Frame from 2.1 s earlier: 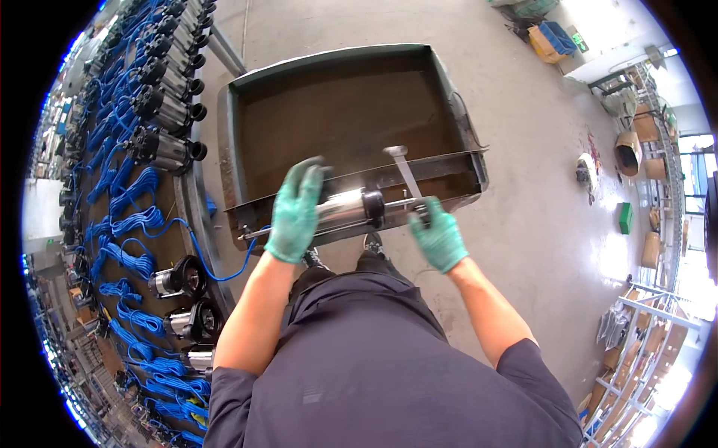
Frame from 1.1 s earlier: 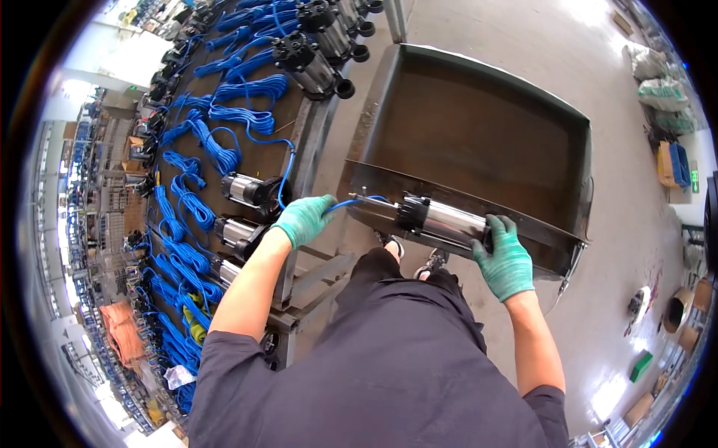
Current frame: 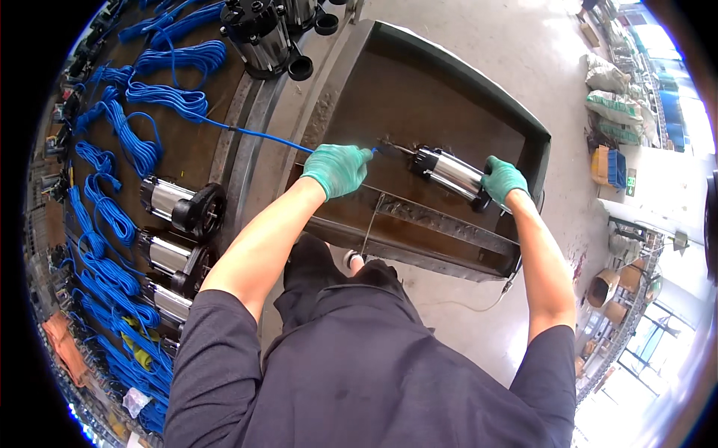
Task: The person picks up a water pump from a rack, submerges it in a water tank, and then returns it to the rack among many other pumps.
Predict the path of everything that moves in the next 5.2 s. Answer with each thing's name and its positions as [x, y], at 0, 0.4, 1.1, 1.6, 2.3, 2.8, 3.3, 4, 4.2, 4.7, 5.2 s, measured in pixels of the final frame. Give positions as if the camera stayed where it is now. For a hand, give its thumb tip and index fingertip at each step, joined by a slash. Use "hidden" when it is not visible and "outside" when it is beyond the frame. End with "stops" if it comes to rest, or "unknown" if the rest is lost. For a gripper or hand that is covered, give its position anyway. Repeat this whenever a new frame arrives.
steel and black water pump: [453, 176] [433, 164] [425, 155] stops
T-handle metal tube fitting: [398, 148] [377, 142] [368, 131] stops
left hand: [361, 165]/[361, 159] [359, 163]/[353, 158] [352, 159]/[345, 152] [347, 154]/[341, 148] stops
right hand: [486, 176]/[489, 168] [461, 168]/[466, 156] [507, 204]/[508, 200] [508, 206]/[508, 210] stops

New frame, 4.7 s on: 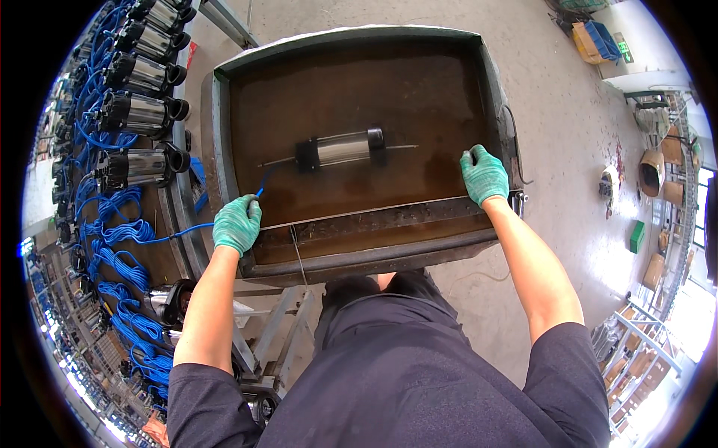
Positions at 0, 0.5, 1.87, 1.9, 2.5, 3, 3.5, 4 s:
steel and black water pump: [342, 149] [342, 149] [342, 149] [342, 149] [342, 151] [340, 172] [332, 254] [343, 246]
T-handle metal tube fitting: [276, 161] [276, 161] [276, 161] [276, 161] [278, 164] [251, 183] [250, 255] [271, 244]
left hand: [254, 203]/[254, 199] [254, 202]/[253, 199] [262, 197]/[260, 201] [262, 198]/[260, 203] [268, 199]/[265, 204] [179, 213]/[189, 207] [212, 328]/[208, 323] [241, 261]/[243, 249]
right hand: [466, 153]/[473, 157] [467, 152]/[473, 158] [404, 135]/[417, 125] [392, 130]/[407, 120] [384, 135]/[393, 114] [405, 144]/[407, 131] [388, 236]/[388, 225] [384, 247]/[380, 232]

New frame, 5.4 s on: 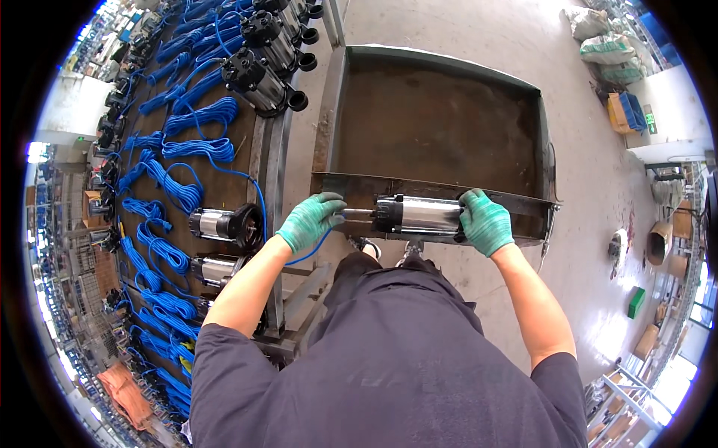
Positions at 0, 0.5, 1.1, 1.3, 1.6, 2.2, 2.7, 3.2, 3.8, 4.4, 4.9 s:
T-handle metal tube fitting: [355, 213] [354, 212] [355, 212] [353, 212] [351, 212] [326, 185] stops
left hand: [342, 214]/[341, 203] [345, 218]/[340, 198] [341, 211]/[342, 201] [337, 195]/[341, 208] [332, 205]/[333, 211] [320, 181]/[321, 202] [390, 234]/[378, 201] stops

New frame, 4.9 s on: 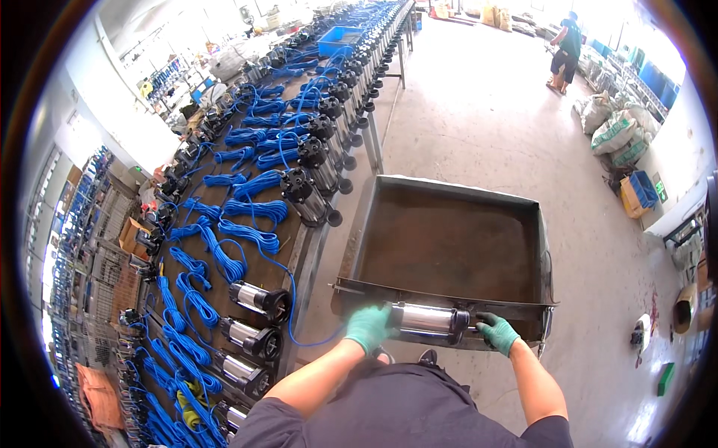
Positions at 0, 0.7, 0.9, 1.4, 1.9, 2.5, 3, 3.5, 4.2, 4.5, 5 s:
steel and black water pump: [425, 320] [424, 319] [424, 319] [423, 321] [476, 324] [479, 326] [480, 326] [411, 317] [470, 324] [426, 313] [404, 284]
metal rod fitting: [475, 329] [483, 328] [523, 324] [545, 327] [542, 329] [542, 329] [542, 329] [542, 329] hidden hidden hidden
left hand: [395, 331]/[388, 304] [375, 317]/[363, 296] [330, 321]/[325, 321] [353, 314]/[350, 324] [416, 309]/[417, 302] [429, 316]/[431, 309] [421, 307]/[419, 300] [342, 299]/[334, 301] [403, 291]/[396, 285] [344, 275]/[337, 272] [292, 255]/[294, 252]
right hand: [476, 330]/[475, 320] [496, 331]/[494, 321] [530, 332]/[533, 326] [537, 331]/[543, 328] [497, 328]/[500, 319] [492, 335]/[498, 321] [496, 331]/[500, 321] [448, 316]/[450, 304] [492, 334]/[493, 325] [474, 333]/[469, 317] [430, 290]/[431, 276]

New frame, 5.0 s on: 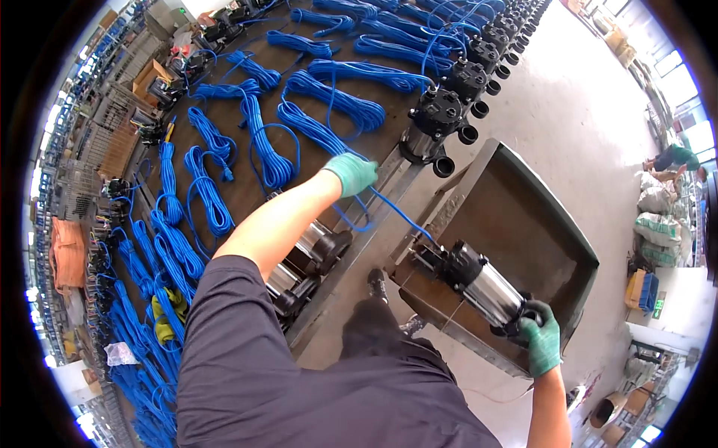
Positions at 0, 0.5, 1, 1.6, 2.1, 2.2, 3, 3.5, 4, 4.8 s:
steel and black water pump: [490, 291] [393, 196] [325, 177] [333, 179] [340, 186] stops
metal water tank cart: [505, 255] [505, 255] [505, 255] [505, 255] [492, 255] [493, 255] [496, 248] [511, 218] [522, 194] [528, 187]
coiled blue power cable: [314, 130] [268, 112] [263, 120] stops
left hand: [365, 181]/[367, 176] [279, 147]/[283, 146] [256, 148]/[250, 140] [361, 198]/[343, 189] [441, 235]/[434, 226] [469, 249]/[460, 244] [481, 225]/[463, 229] [506, 187]/[488, 191] [522, 160]/[504, 160] [531, 154]/[515, 161]
right hand: [522, 323]/[526, 305] [420, 207]/[431, 204] [341, 180]/[362, 183] [498, 272]/[495, 267] [546, 322]/[546, 321] [546, 319]/[544, 321] [555, 298]/[551, 306] [575, 261]/[570, 270] [587, 231]/[583, 238] [590, 226]/[586, 233]

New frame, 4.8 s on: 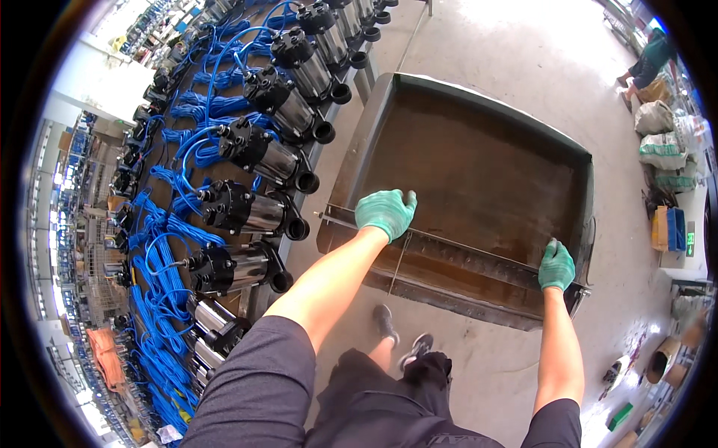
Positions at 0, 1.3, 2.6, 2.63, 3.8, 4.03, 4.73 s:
steel and black water pump: [236, 269] [236, 269] [432, 296] [433, 296] [424, 258] stops
metal rod fitting: hidden hidden hidden hidden [566, 299] [565, 311] [491, 293]
left hand: [411, 193]/[395, 208] [311, 232]/[306, 229] [339, 238]/[356, 248] [351, 234]/[365, 242] [400, 272]/[376, 251] [398, 271]/[373, 252] [397, 268]/[371, 246]
right hand: [552, 240]/[552, 246] [556, 258]/[551, 258] [491, 292]/[493, 274] [495, 288]/[500, 272] [553, 317]/[564, 314] [563, 317]/[562, 317] [503, 299]/[498, 290]

